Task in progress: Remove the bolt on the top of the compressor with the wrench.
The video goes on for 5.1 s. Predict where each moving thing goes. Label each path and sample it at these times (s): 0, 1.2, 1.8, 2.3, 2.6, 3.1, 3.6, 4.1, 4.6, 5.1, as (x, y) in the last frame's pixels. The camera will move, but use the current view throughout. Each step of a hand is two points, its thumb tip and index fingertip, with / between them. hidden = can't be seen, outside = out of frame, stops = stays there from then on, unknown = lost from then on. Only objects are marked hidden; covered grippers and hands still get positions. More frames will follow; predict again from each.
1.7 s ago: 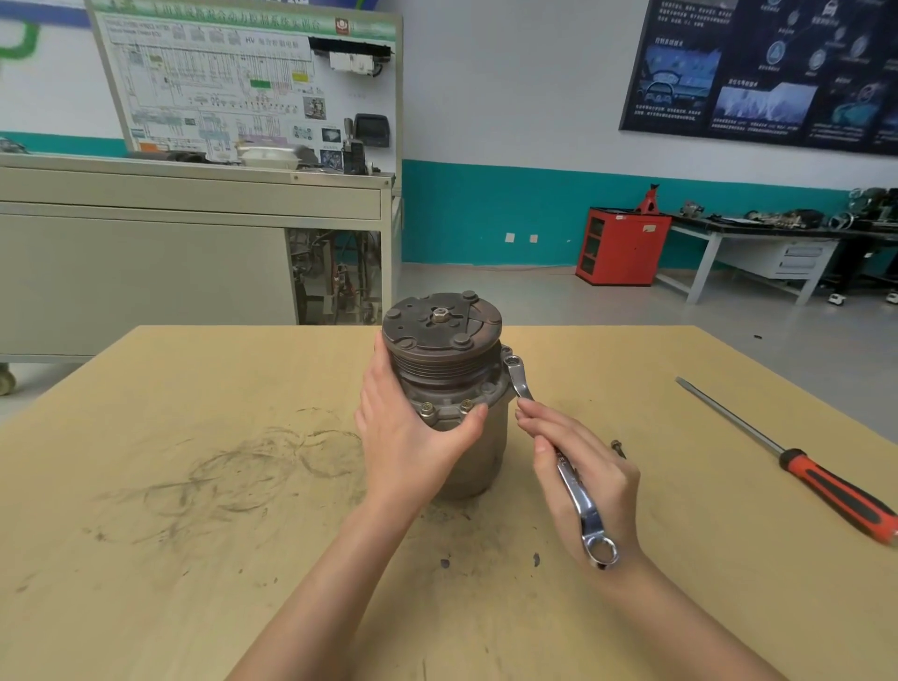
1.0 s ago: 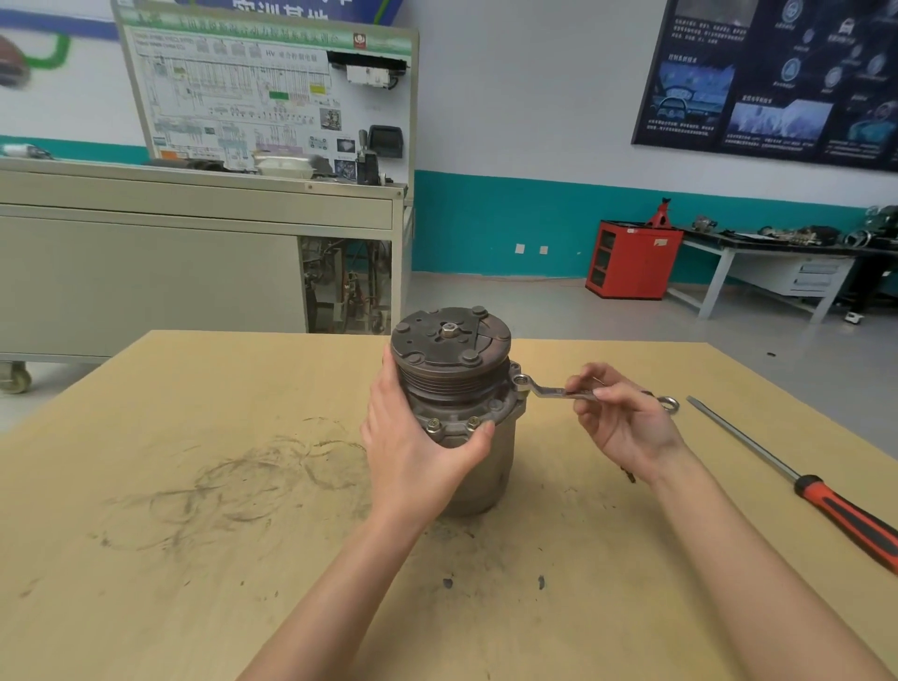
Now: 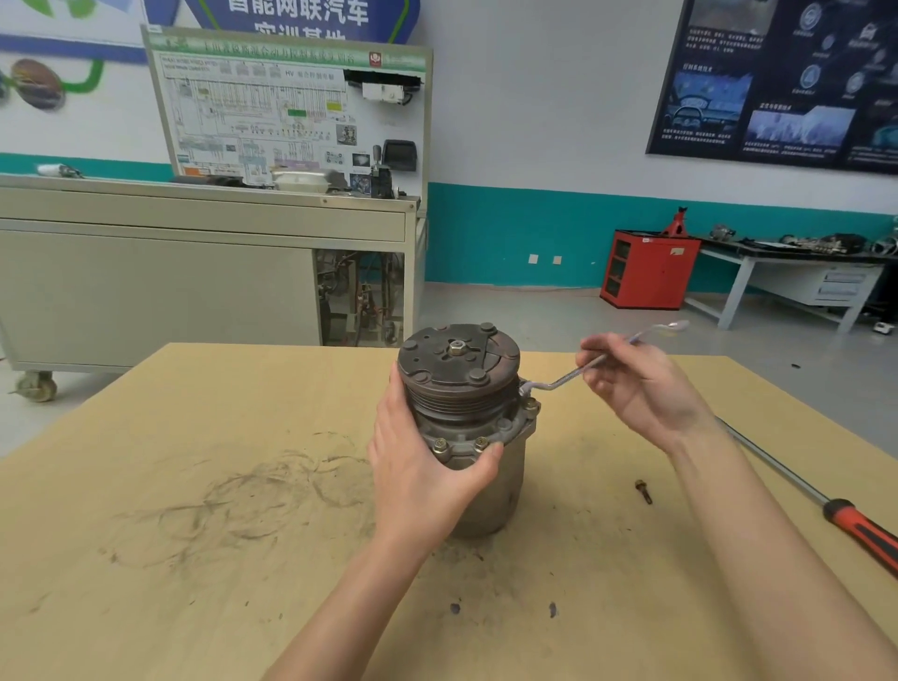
silver double-ended ring wrench: (600, 359) (628, 446) (547, 370) (579, 472) (547, 505) (616, 421) (585, 351) (543, 505) (620, 461) (547, 373)
right hand: (604, 336)/(579, 345) (617, 437)/(610, 431) (539, 356)/(531, 346) (543, 445)/(546, 431) (521, 473)/(534, 456) (602, 413)/(602, 414) (586, 339)/(575, 341) (514, 478)/(529, 458) (602, 444)/(584, 443) (545, 358)/(536, 353)

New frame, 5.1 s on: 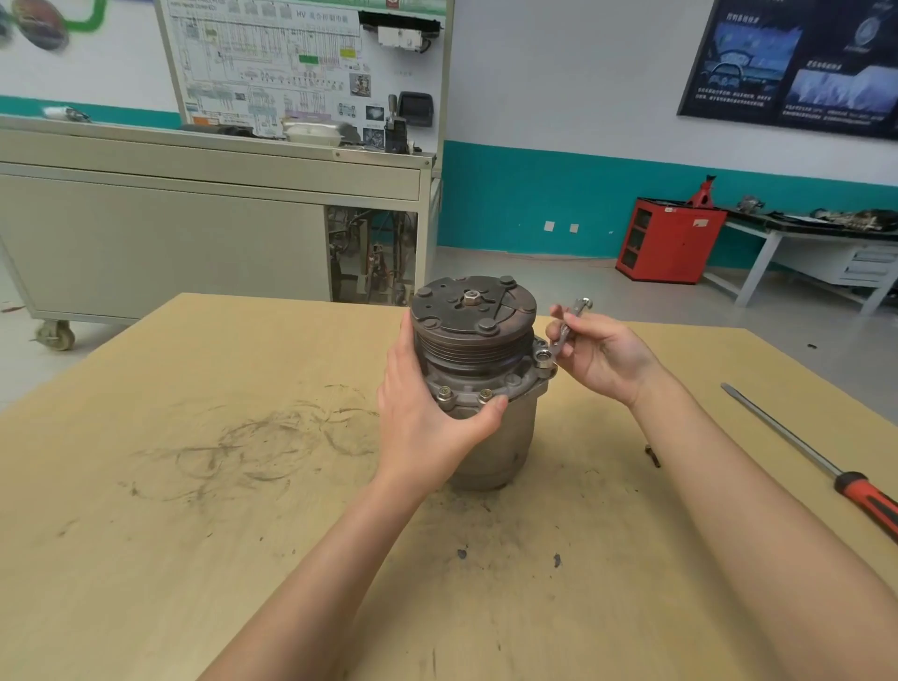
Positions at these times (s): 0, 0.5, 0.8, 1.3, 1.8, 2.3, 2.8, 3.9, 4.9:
silver double-ended ring wrench: (564, 331) (612, 343) (626, 340) (607, 450) (575, 466) (636, 413) (564, 343) (560, 462) (577, 311)
right hand: (563, 316)/(553, 311) (622, 324)/(609, 329) (637, 325)/(625, 325) (568, 415)/(567, 409) (546, 434)/(554, 416) (624, 412)/(604, 402) (564, 331)/(553, 317) (531, 433)/(545, 413) (577, 292)/(567, 286)

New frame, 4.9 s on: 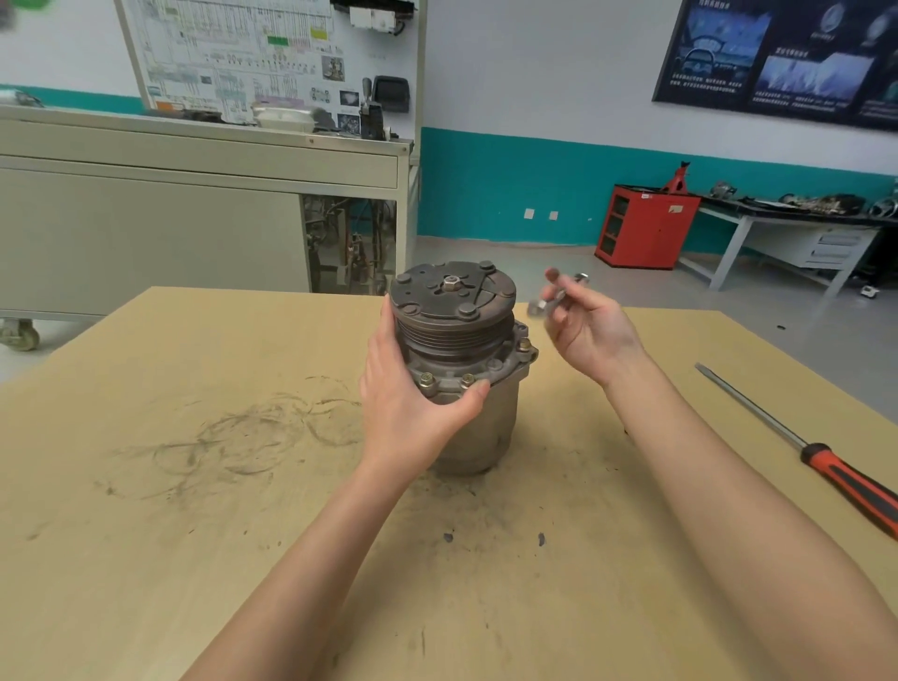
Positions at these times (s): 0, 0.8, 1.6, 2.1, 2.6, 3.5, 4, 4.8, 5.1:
silver double-ended ring wrench: (558, 296) (576, 430) (593, 291) (532, 442) (559, 434) (635, 252) (527, 439) (566, 324) (559, 311)
right hand: (558, 278)/(548, 272) (540, 406)/(540, 379) (599, 272)/(586, 275) (506, 412)/(522, 391) (524, 409)/(525, 389) (623, 237)/(619, 246) (504, 403)/(524, 387) (564, 321)/(565, 313) (556, 299)/(544, 291)

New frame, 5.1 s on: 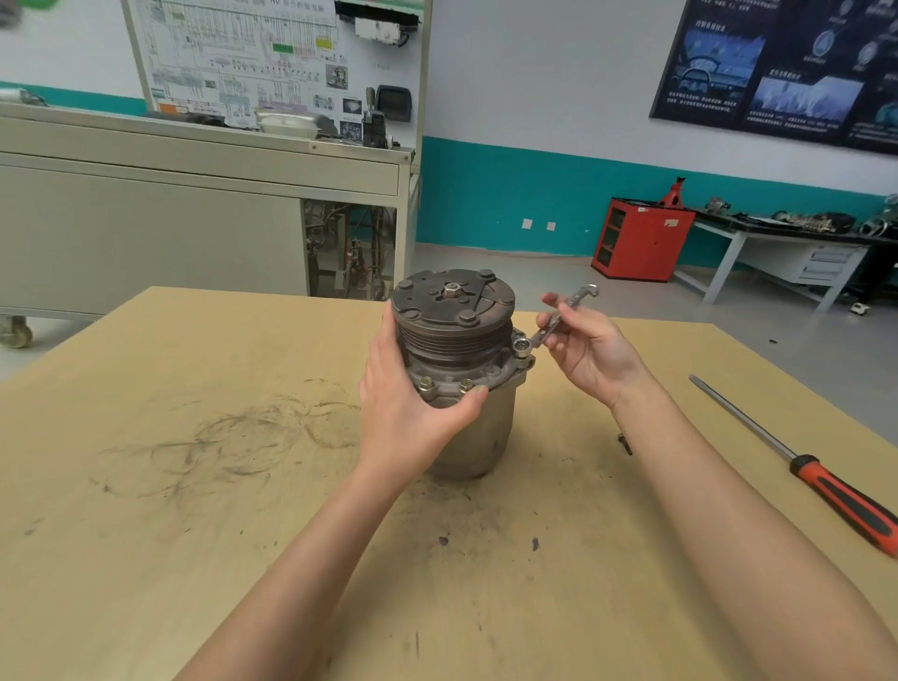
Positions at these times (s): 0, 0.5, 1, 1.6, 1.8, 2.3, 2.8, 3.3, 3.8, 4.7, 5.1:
silver double-ended ring wrench: (556, 319) (557, 412) (575, 430) (537, 311) (585, 274) (548, 429) (564, 438) (594, 350) (537, 315) (549, 436) (592, 421)
right hand: (553, 307)/(542, 299) (526, 385)/(537, 365) (550, 402)/(543, 390) (533, 302)/(527, 296) (583, 263)/(580, 263) (515, 396)/(527, 389) (542, 406)/(536, 399) (583, 348)/(585, 343) (530, 297)/(520, 292) (515, 404)/(531, 384) (567, 399)/(557, 391)

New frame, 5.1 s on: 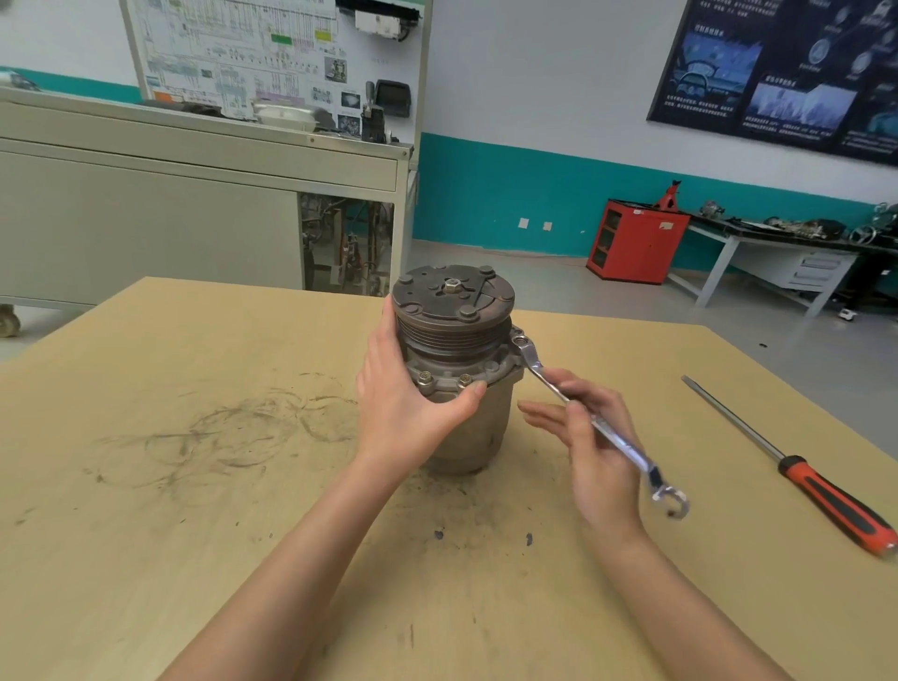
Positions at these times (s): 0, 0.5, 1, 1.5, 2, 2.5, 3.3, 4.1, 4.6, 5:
silver double-ended ring wrench: (589, 418) (508, 303) (630, 290) (575, 415) (629, 371) (516, 275) (555, 339) (635, 289) (568, 410) (545, 443)
right hand: (565, 397)/(555, 389) (496, 293)/(478, 300) (616, 281)/(620, 282) (549, 389)/(544, 364) (595, 356)/(588, 342) (502, 271)/(491, 261) (512, 348)/(520, 346) (620, 261)/(586, 297) (534, 395)/(532, 365) (523, 412)/(523, 392)

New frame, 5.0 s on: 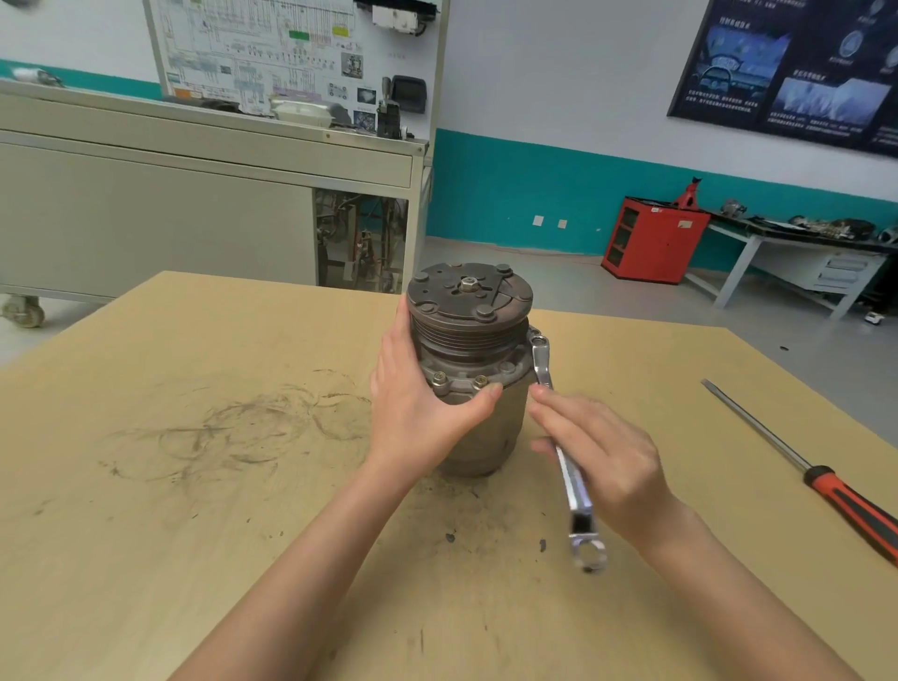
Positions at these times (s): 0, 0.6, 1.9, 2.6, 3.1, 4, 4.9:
silver double-ended ring wrench: (561, 448) (535, 311) (577, 426) (649, 334) (544, 273) (568, 426) (520, 286)
right hand: (539, 416)/(539, 395) (527, 297)/(510, 298) (553, 397)/(552, 384) (643, 329)/(652, 318) (540, 260)/(521, 249) (543, 395)/(551, 379) (500, 286)/(491, 292)

